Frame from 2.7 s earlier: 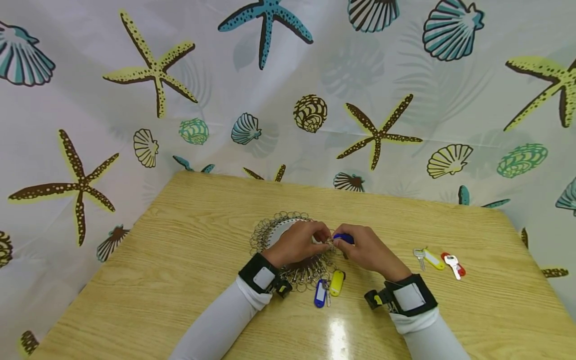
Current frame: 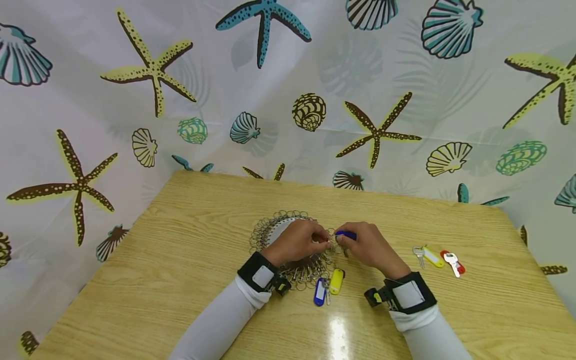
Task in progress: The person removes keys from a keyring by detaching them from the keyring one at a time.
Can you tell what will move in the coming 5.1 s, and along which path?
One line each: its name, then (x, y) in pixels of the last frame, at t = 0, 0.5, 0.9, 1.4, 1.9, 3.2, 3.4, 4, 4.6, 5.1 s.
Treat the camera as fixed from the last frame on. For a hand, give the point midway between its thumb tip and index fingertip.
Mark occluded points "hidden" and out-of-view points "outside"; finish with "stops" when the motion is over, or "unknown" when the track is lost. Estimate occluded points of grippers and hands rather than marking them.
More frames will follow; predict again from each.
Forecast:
key with blue tag: (345, 237) (395, 238) (410, 249) (407, 250) stops
key with yellow tag: (336, 281) (336, 281) (336, 281) (336, 281) (343, 274) (336, 250) stops
left hand: (329, 241) (331, 252) (328, 257) (327, 259) (330, 257) (328, 242) stops
right hand: (335, 234) (387, 230) (400, 236) (369, 239) (340, 255) (329, 235) stops

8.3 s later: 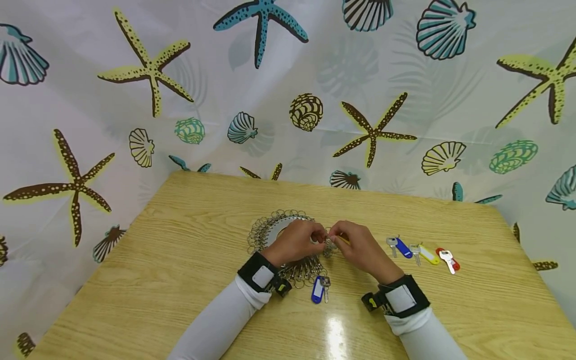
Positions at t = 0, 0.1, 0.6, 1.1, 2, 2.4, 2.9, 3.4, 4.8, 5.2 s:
key with yellow tag: (334, 242) (333, 243) (335, 242) (333, 243) (334, 242) (333, 242) (331, 245) (333, 245) hidden (374, 247)

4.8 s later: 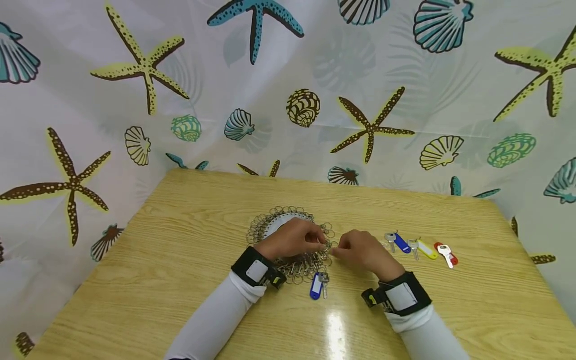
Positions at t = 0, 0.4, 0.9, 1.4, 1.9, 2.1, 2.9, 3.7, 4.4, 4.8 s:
key with blue tag and white label: (319, 285) (323, 286) (331, 258) (329, 247) (327, 244) (328, 244) (328, 242) (329, 243) stops
right hand: (336, 251) (323, 268) (325, 239) (324, 235) (326, 232) stops

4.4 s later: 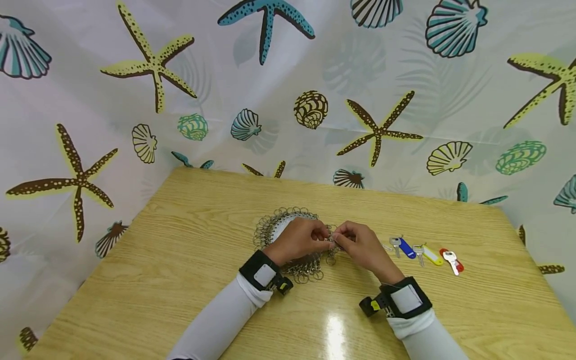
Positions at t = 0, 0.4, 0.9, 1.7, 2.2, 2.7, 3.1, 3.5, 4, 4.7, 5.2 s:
key with blue tag and white label: (335, 246) (338, 247) (340, 248) (340, 248) (341, 249) (342, 250) stops

